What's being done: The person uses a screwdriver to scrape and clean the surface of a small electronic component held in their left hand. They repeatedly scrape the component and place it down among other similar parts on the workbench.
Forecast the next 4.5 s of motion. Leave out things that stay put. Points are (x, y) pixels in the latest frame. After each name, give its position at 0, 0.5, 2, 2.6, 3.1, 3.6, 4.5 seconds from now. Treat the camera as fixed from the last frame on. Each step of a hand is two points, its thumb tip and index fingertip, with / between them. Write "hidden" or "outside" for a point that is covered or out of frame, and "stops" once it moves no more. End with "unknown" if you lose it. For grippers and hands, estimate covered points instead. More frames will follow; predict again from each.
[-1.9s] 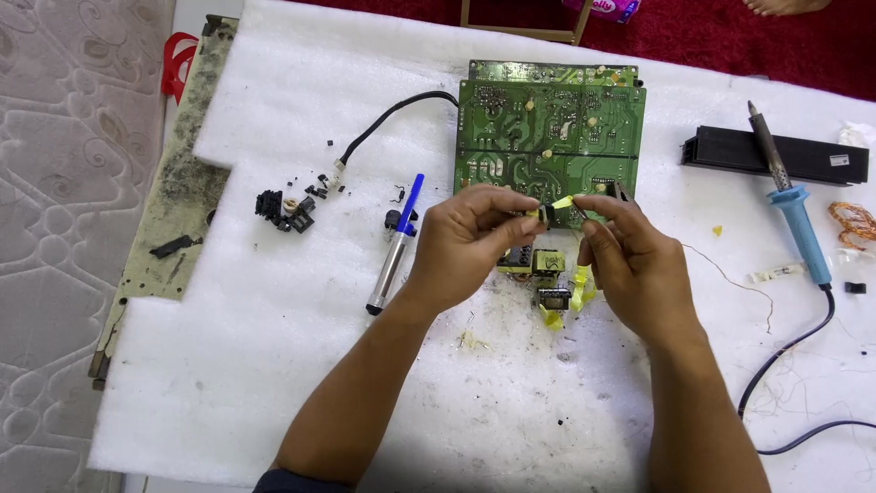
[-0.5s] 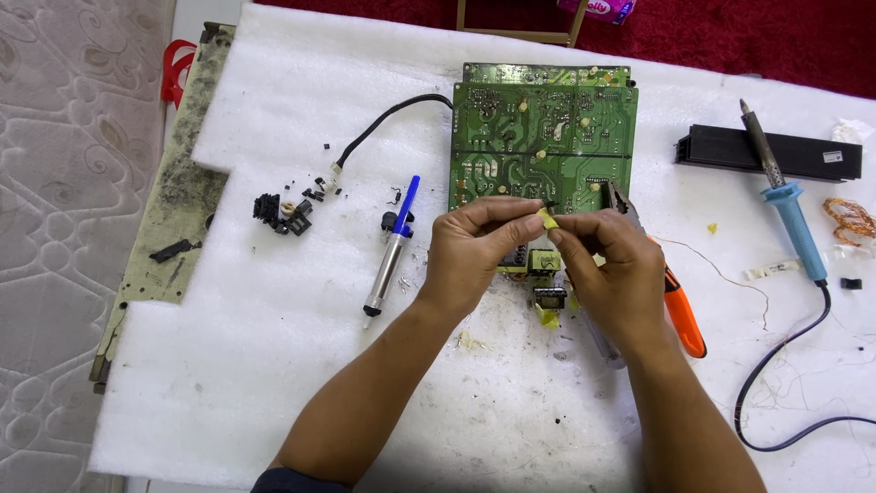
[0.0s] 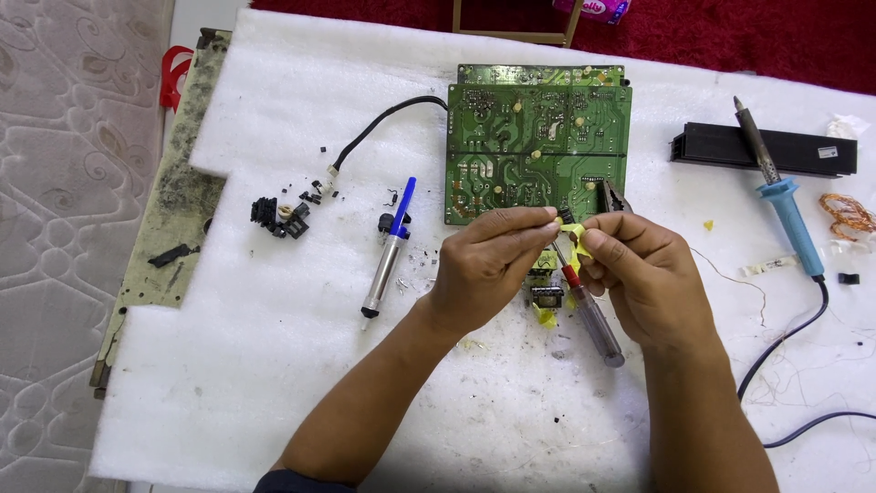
small black transformer with copper winding: (563, 216) (570, 236) (533, 222) (543, 250) (555, 248) (512, 205) (539, 224)
strip of yellow insulating tape: (574, 230) (589, 215) (540, 240) (559, 252) (577, 250) (772, 225) (464, 362)
left hand: (552, 234)/(560, 230) (560, 251)/(572, 248) (534, 227)/(531, 212) (530, 258)/(550, 237) (549, 248)/(561, 234) (511, 214)/(512, 199) (529, 236)/(530, 207)
right hand: (591, 241)/(579, 241) (604, 214)/(583, 214) (551, 250)/(544, 247) (573, 251)/(566, 271) (597, 245)/(590, 264) (776, 236)/(751, 264) (545, 264)/(557, 247)

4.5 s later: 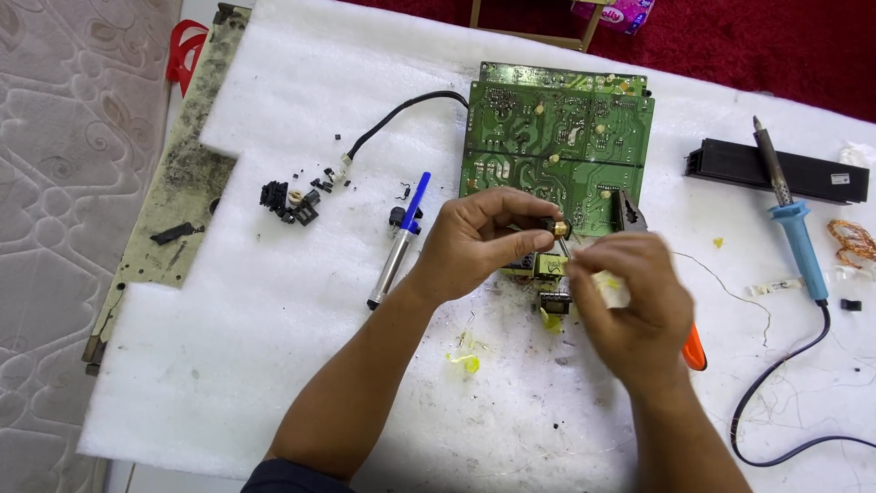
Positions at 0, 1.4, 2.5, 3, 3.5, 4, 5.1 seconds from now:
small black transformer with copper winding: (558, 229) (561, 248) (578, 252) (572, 242) (573, 250) (580, 247) (564, 226)
left hand: (547, 240)/(551, 211) (560, 255)/(580, 218) (569, 260)/(575, 235) (566, 258)/(566, 225) (573, 266)/(575, 236) (570, 260)/(571, 234) (561, 243)/(553, 216)
right hand: (561, 270)/(575, 254) (569, 245)/(574, 241) (593, 252)/(588, 255) (582, 246)/(593, 243) (582, 252)/(588, 245) (600, 255)/(598, 251) (581, 234)/(587, 239)

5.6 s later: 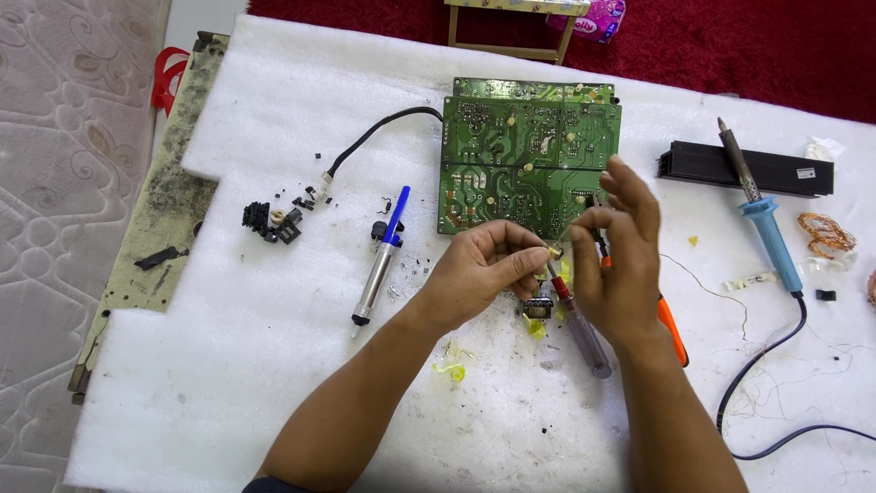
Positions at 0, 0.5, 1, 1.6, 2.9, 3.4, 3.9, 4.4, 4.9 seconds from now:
small black transformer with copper winding: (553, 252) (531, 243) (544, 245) (515, 217) (530, 232) (542, 255) (518, 225) (525, 233) (535, 238)
left hand: (543, 253)/(544, 249) (528, 231)/(525, 233) (532, 237)/(528, 248) (505, 210)/(507, 224) (517, 227)/(520, 227) (533, 253)/(533, 243) (509, 217)/(511, 221) (517, 224)/(517, 229) (523, 233)/(522, 233)
right hand: (575, 223)/(578, 230) (555, 259)/(555, 265) (556, 235)/(554, 232) (526, 265)/(520, 263) (566, 237)/(575, 204) (557, 250)/(536, 228) (521, 269)/(501, 264) (545, 288)/(511, 268) (577, 248)/(549, 228)

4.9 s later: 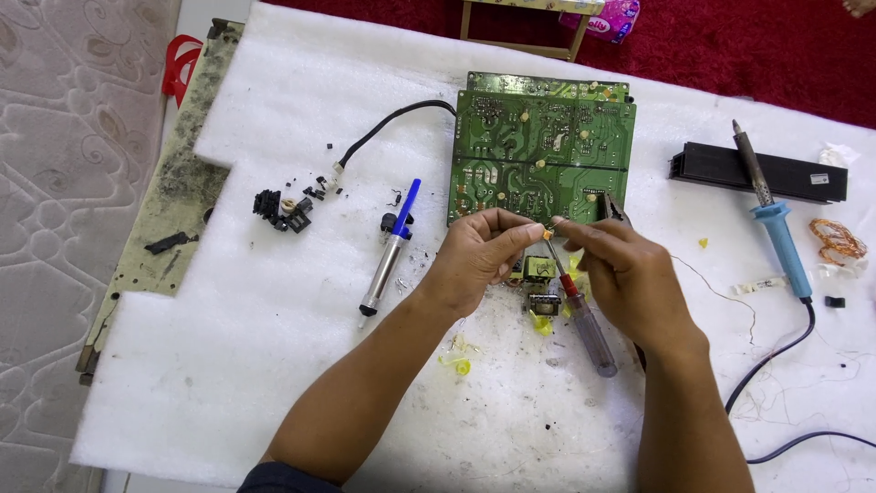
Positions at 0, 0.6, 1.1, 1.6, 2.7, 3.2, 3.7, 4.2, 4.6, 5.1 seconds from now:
small black transformer with copper winding: (546, 234) (528, 205) (553, 221) (559, 233) (558, 239) (567, 258) (561, 252) (543, 220) (564, 261) (550, 229)
left hand: (534, 228)/(533, 228) (518, 204)/(515, 199) (547, 237)/(545, 213) (545, 232)/(547, 220) (555, 252)/(556, 230) (558, 264)/(557, 249) (551, 259)/(551, 247) (537, 231)/(540, 206) (556, 262)/(562, 251) (544, 237)/(546, 216)
right hand: (588, 245)/(560, 224) (553, 275)/(561, 262) (561, 246)/(601, 200) (566, 240)/(561, 232) (576, 246)/(587, 208) (601, 226)/(596, 217) (637, 217)/(636, 212) (569, 250)/(570, 245) (621, 227)/(609, 226) (582, 258)/(590, 197)

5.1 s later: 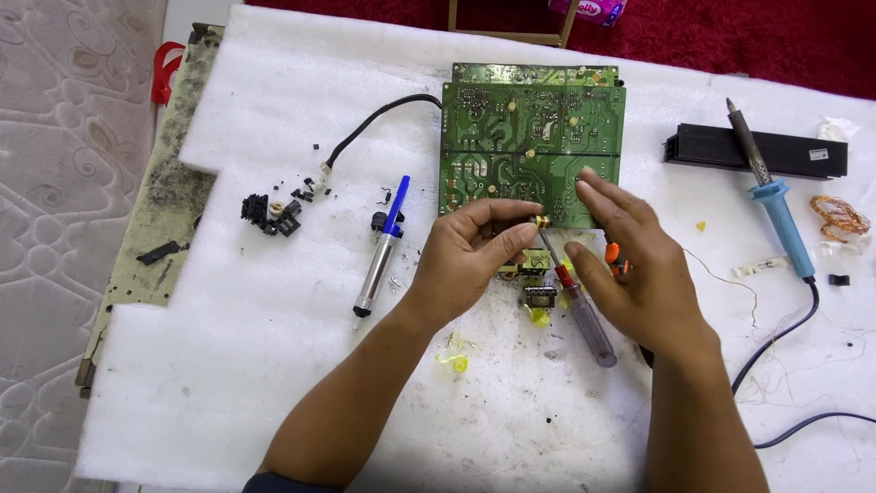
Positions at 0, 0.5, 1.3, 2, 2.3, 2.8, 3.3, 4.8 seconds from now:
small black transformer with copper winding: (539, 220) (540, 223) (536, 215) (529, 214) (556, 239) (550, 252) (554, 239) (546, 235)
left hand: (533, 229)/(535, 207) (533, 228)/(534, 218) (532, 227)/(530, 207) (519, 213)/(524, 210) (544, 249)/(544, 232) (546, 268)/(546, 242) (541, 237)/(549, 228) (535, 231)/(535, 221)
right hand: (573, 249)/(578, 186) (560, 241)/(559, 234) (560, 265)/(585, 196) (553, 258)/(543, 249) (592, 251)/(601, 167) (561, 235)/(557, 225) (571, 239)/(561, 227) (554, 248)/(547, 236)

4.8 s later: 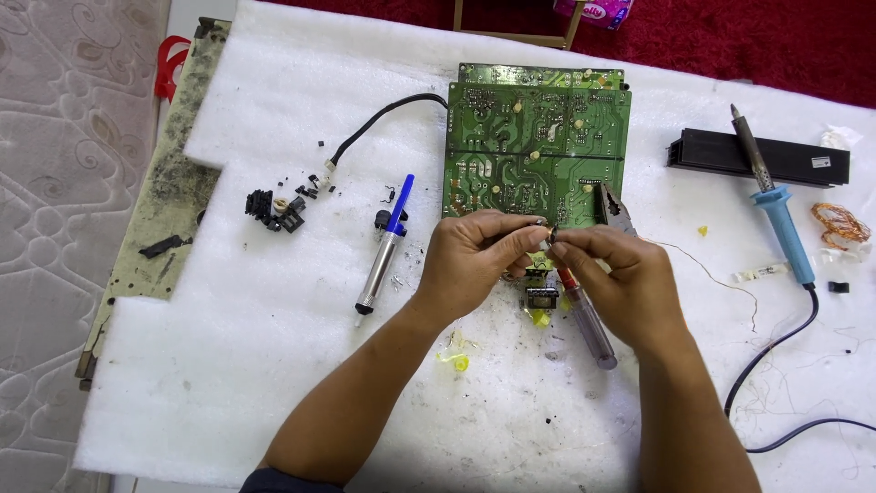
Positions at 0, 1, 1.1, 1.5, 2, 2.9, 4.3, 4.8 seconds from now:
small black transformer with copper winding: (549, 237) (525, 212) (534, 216) (556, 244) (548, 237) (543, 244) (547, 236) (534, 230)
left hand: (539, 233)/(538, 223) (519, 218)/(518, 203) (528, 222)/(530, 207) (543, 246)/(550, 239) (532, 237)/(539, 235) (535, 236)/(538, 229) (535, 233)/(540, 224) (526, 228)/(531, 222)
right hand: (557, 249)/(550, 238) (578, 259)/(584, 220) (557, 259)/(577, 200) (561, 231)/(554, 233) (613, 216)/(605, 211) (597, 221)/(586, 218) (607, 228)/(599, 191) (558, 250)/(557, 245)

